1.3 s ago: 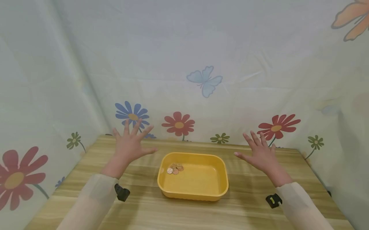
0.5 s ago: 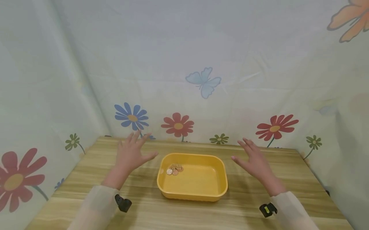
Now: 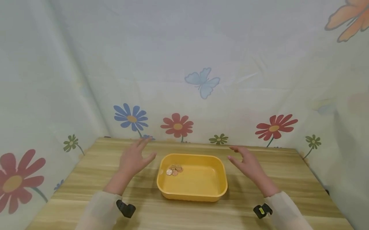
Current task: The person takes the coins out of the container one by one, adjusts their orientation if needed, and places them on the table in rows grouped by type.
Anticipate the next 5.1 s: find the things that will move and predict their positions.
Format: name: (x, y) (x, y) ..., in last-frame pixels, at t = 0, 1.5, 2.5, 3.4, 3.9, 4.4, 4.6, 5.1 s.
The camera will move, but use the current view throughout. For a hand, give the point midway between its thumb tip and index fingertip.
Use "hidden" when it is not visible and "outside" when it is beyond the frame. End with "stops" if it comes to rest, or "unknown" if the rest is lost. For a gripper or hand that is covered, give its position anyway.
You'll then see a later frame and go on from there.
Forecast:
left hand: (151, 144) (155, 153) (157, 158) (158, 161) stops
right hand: (225, 151) (195, 153) (178, 159) (172, 165) (170, 167) (168, 169) stops

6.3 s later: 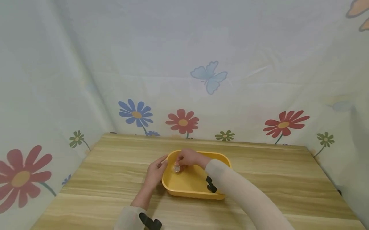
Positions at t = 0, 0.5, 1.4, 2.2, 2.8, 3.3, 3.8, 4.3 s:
silver coin: (177, 169) (181, 164) (197, 160) (212, 163) (223, 165) (233, 167) (237, 170) (236, 172)
right hand: (174, 164) (178, 160) (194, 156) (209, 160) (219, 162) (228, 163) (233, 167) (233, 168)

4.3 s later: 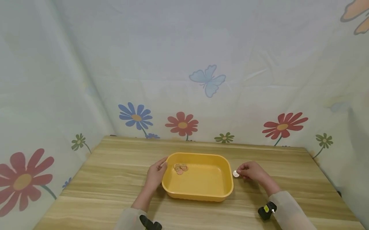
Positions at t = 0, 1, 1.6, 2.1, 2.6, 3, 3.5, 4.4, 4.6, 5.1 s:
right hand: (233, 170) (232, 172) (231, 172) (232, 171) (231, 162) (226, 155) (210, 151) (187, 158) (185, 160) (181, 164)

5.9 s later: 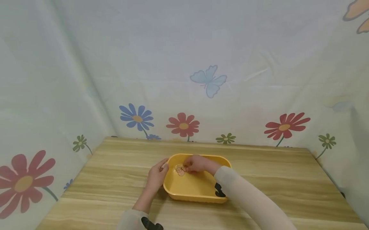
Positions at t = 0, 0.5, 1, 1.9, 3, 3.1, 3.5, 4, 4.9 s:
gold coin: (185, 169) (186, 170) (186, 172) (187, 172) (202, 160) (204, 161) (216, 164) (229, 167) (244, 173)
right hand: (182, 167) (182, 168) (184, 171) (186, 167) (200, 157) (202, 158) (212, 161) (225, 163) (240, 169)

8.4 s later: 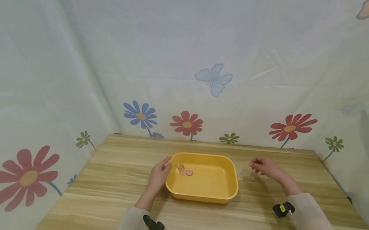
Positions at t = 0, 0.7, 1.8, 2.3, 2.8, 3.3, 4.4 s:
right hand: (244, 163) (224, 157) (195, 159) (190, 164) (188, 169) (186, 171) (189, 168)

